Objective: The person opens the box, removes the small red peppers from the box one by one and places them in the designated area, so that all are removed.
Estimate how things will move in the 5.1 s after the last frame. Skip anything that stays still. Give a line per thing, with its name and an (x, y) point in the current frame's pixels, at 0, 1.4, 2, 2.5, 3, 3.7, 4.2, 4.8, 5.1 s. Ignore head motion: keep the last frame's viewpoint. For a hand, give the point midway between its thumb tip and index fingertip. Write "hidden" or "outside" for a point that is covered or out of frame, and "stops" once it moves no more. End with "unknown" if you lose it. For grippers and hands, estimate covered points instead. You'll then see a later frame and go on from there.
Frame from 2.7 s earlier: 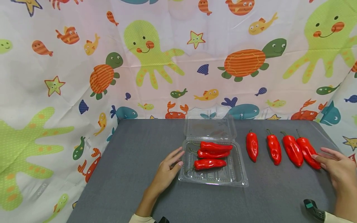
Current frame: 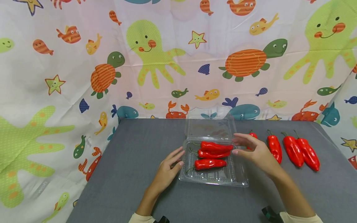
red pepper: (210, 164) (209, 166) (211, 169) (211, 171) (212, 172) (212, 172) (215, 161) (224, 154) (231, 155)
right hand: (234, 141) (212, 157) (210, 162) (210, 165) (210, 167) (211, 169) (214, 157) (225, 146) (231, 147)

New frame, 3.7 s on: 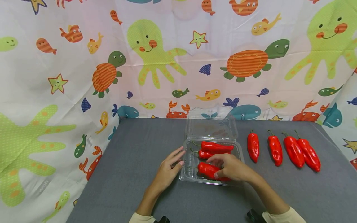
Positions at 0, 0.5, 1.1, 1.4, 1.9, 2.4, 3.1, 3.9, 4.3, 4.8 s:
red pepper: (213, 172) (215, 161) (226, 154) (233, 155) (245, 158) (256, 161) (266, 173) (266, 183) (266, 185) (265, 187)
right hand: (211, 169) (214, 157) (226, 146) (232, 147) (245, 148) (257, 153) (268, 163) (267, 172) (266, 174) (264, 173)

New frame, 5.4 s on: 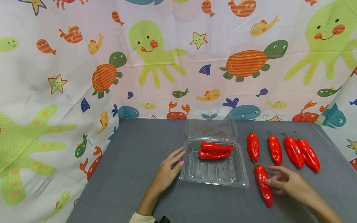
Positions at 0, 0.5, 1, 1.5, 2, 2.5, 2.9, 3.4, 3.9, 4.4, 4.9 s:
red pepper: (216, 147) (216, 147) (216, 147) (216, 147) (216, 147) (216, 147) (216, 147) (215, 149) (213, 153) (212, 155) (212, 158)
red pepper: (213, 155) (213, 155) (213, 155) (213, 155) (213, 155) (213, 155) (213, 155) (211, 157) (210, 163) (211, 165) (211, 168)
right hand: (266, 172) (268, 165) (262, 157) (248, 147) (234, 146) (224, 147) (218, 147) (215, 149) (212, 151) (211, 152) (211, 155)

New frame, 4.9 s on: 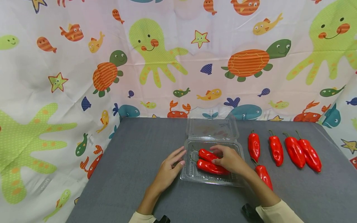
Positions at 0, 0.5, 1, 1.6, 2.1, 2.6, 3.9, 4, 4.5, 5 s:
red pepper: (213, 158) (213, 159) (214, 158) (218, 156) (230, 155) (244, 158) (282, 176) (283, 177) (287, 185) (288, 188)
right hand: (212, 155) (212, 156) (213, 154) (219, 150) (231, 147) (245, 149) (283, 165) (285, 167) (288, 177) (290, 181)

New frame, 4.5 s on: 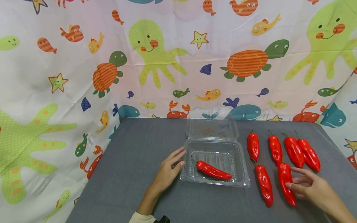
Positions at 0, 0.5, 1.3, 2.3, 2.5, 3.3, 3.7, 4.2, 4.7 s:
right hand: (287, 177) (289, 181) (292, 180) (276, 156) (268, 154) (238, 153) (227, 156) (216, 158) (211, 160)

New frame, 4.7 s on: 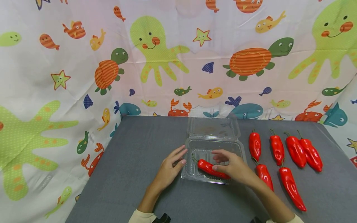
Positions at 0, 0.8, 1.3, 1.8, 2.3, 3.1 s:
red pepper: (214, 170) (213, 171) (212, 171) (214, 170) (221, 164) (251, 163)
right hand: (212, 159) (212, 164) (211, 166) (213, 164) (220, 157) (250, 153)

